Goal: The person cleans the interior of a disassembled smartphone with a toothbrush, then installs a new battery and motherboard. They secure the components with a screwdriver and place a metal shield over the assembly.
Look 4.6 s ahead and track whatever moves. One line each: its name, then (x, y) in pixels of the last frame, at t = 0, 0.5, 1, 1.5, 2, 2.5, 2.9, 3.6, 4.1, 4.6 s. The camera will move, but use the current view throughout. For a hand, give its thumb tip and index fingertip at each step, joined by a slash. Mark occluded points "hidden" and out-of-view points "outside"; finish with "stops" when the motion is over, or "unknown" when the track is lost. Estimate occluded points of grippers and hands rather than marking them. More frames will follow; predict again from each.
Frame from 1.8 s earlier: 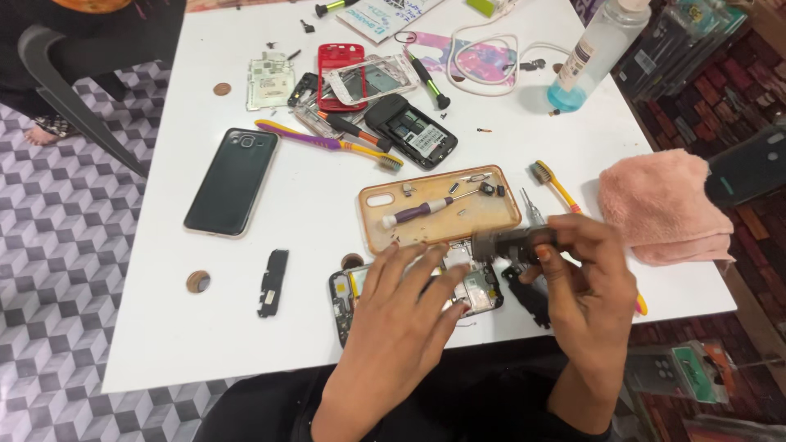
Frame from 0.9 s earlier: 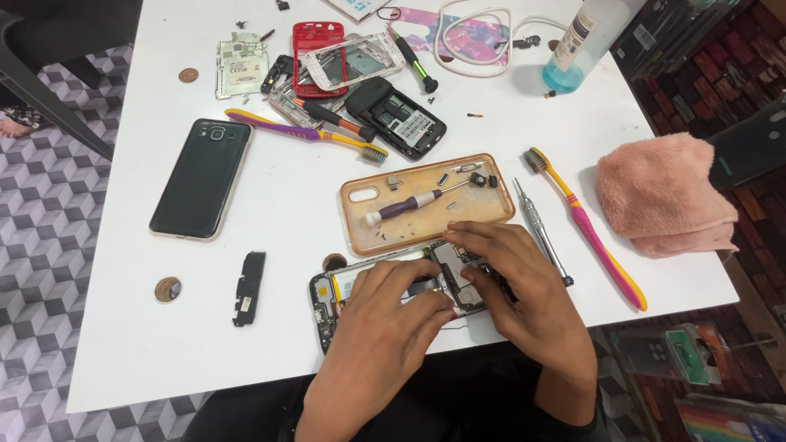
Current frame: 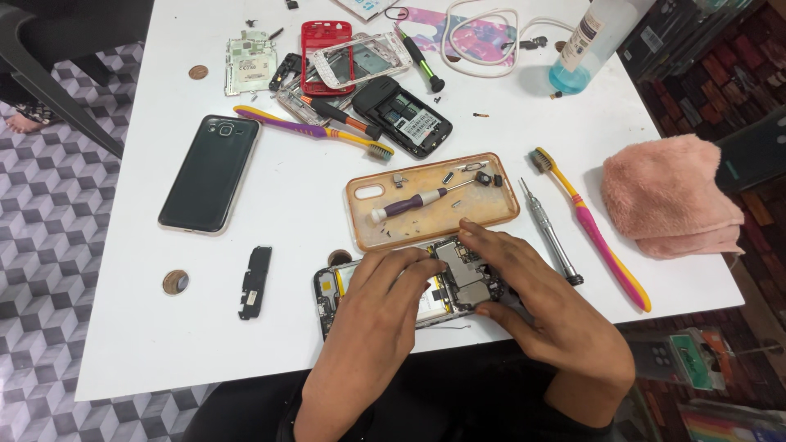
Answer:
left hand: (417, 295)/(437, 266) (413, 297)/(435, 265) (429, 294)/(435, 275) (421, 298)/(436, 275) (427, 292)/(436, 268) (411, 307)/(436, 267) (423, 300)/(434, 271) (431, 307)/(437, 272) (443, 311)/(440, 278) (437, 311)/(443, 293)
right hand: (474, 317)/(464, 233) (465, 316)/(452, 254) (463, 311)/(458, 245) (463, 313)/(459, 237) (472, 315)/(457, 242) (464, 317)/(451, 262) (462, 316)/(449, 273) (470, 317)/(465, 248) stops

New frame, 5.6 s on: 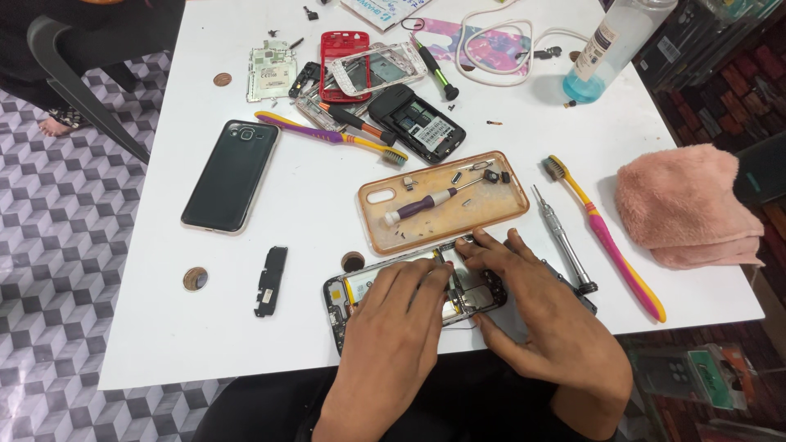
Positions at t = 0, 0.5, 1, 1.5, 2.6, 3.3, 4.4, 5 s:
left hand: (439, 307)/(441, 273) (431, 309)/(440, 284) (419, 322)/(443, 284) (424, 318)/(446, 284) (427, 316)/(445, 278) (434, 316)/(440, 299) (436, 320)/(441, 291) (441, 339)/(444, 322)
right hand: (479, 319)/(472, 255) (477, 322)/(468, 258) (478, 325)/(468, 259) (476, 324)/(467, 260) (479, 321)/(467, 257) (477, 320)/(468, 257) (476, 324)/(459, 295) (533, 264)/(520, 260)

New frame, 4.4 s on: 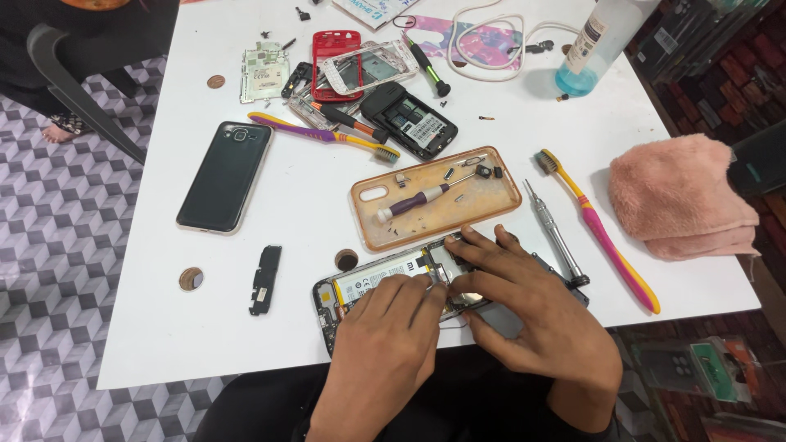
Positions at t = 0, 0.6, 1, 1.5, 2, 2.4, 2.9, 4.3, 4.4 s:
black motherboard cover plate: (566, 289) (566, 289) (566, 289) (538, 292) (546, 288) (486, 271) (458, 277) stops
left hand: (431, 318)/(436, 289) (435, 337)/(439, 320) (431, 333)/(425, 325) (431, 323)/(426, 305) (430, 309)/(422, 290) (429, 315)/(430, 294) (432, 328)/(429, 308) (415, 318)/(434, 288) (417, 318)/(435, 289)
right hand: (471, 321)/(454, 292) (528, 261)/(514, 257) (562, 292)/(570, 256) (540, 348)/(532, 294) (570, 335)/(561, 301) (527, 306)/(517, 279) (496, 300)/(484, 272) (498, 305)/(465, 280) (490, 304)/(465, 279)

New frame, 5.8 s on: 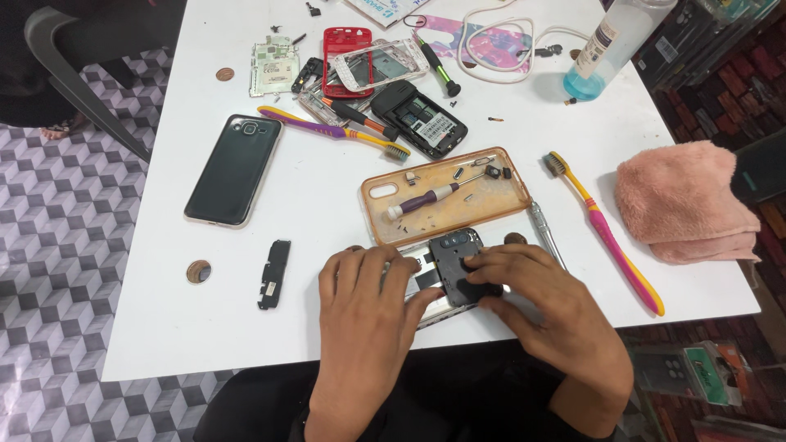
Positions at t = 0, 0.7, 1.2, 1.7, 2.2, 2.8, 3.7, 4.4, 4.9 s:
left hand: (433, 293)/(411, 267) (415, 312)/(417, 283) (422, 298)/(424, 278) (416, 317)/(435, 288) (419, 305)/(426, 278) (408, 314)/(436, 287) (422, 318)/(439, 287) (433, 313)/(440, 291) (435, 314)/(444, 294)
right hand: (484, 305)/(474, 273) (491, 307)/(468, 283) (499, 299)/(473, 277) (468, 312)/(451, 255) (484, 306)/(476, 240) (472, 315)/(464, 235) (465, 313)/(473, 232) (465, 308)/(490, 223) (469, 315)/(473, 230)

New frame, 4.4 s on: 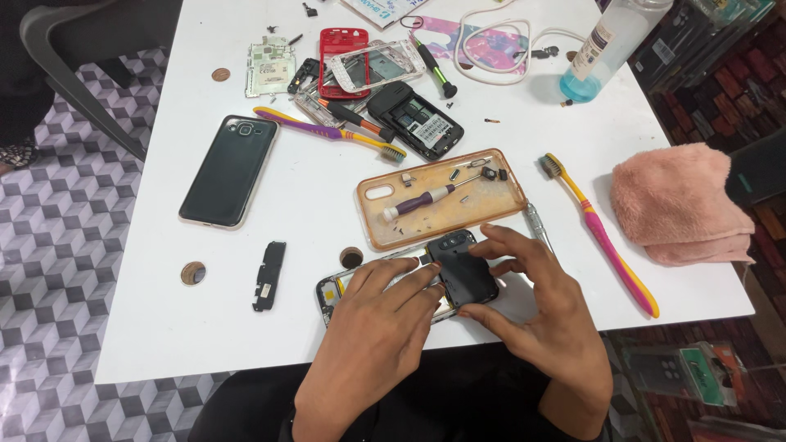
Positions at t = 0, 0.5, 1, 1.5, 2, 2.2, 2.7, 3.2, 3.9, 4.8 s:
silver precision screwdriver: (543, 235) (543, 235) (543, 235) (543, 235) (563, 234) (555, 263) (468, 259) (480, 260) (494, 270) (492, 271)
left hand: (429, 314)/(437, 292) (431, 316)/(441, 295) (436, 312)/(449, 284) (444, 316)/(448, 285) (444, 312)/(449, 286) (448, 319)/(451, 287) (450, 324)/(453, 287) stops
right hand: (462, 310)/(488, 224) (466, 316)/(470, 232) (460, 312)/(463, 232) (525, 268)/(536, 228) (591, 257)/(580, 234) (553, 259)/(563, 240) (474, 272)/(480, 250) (489, 271)/(494, 251) (516, 279)/(514, 261) (511, 277)/(512, 263)

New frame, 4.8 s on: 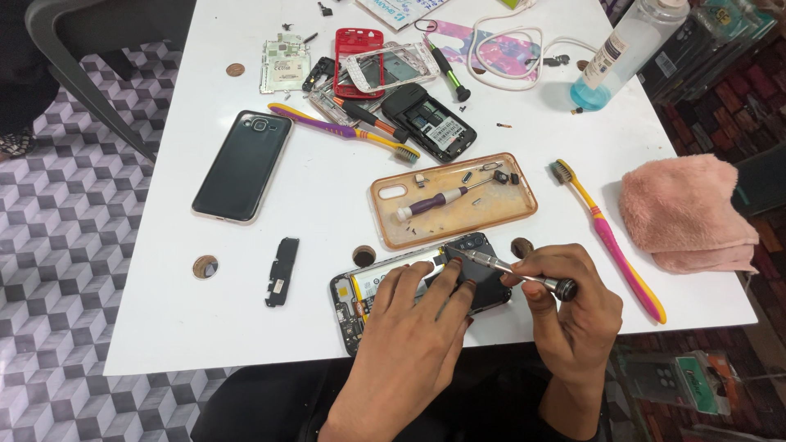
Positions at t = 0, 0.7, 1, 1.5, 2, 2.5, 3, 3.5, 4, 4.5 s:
silver precision screwdriver: (511, 269) (484, 251) (462, 224) (463, 210) (456, 216) (498, 206) (439, 229) (445, 223) (566, 257) (551, 292)
left hand: (462, 327)/(464, 287) (458, 327)/(464, 287) (458, 328)/(465, 287) (457, 330)/(464, 287) (455, 328)/(459, 285) (456, 330)/(460, 288) (453, 333)/(453, 301) (455, 331)/(457, 292) (462, 331)/(464, 293) (467, 328)/(471, 287)
right hand: (525, 276)/(525, 263) (475, 246)/(484, 234) (450, 227)/(474, 193) (445, 223)/(485, 174) (432, 231)/(480, 175) (465, 217)/(535, 186) (448, 221)/(484, 214) (453, 218)/(492, 212) (588, 246)/(644, 238) (575, 279)/(626, 272)

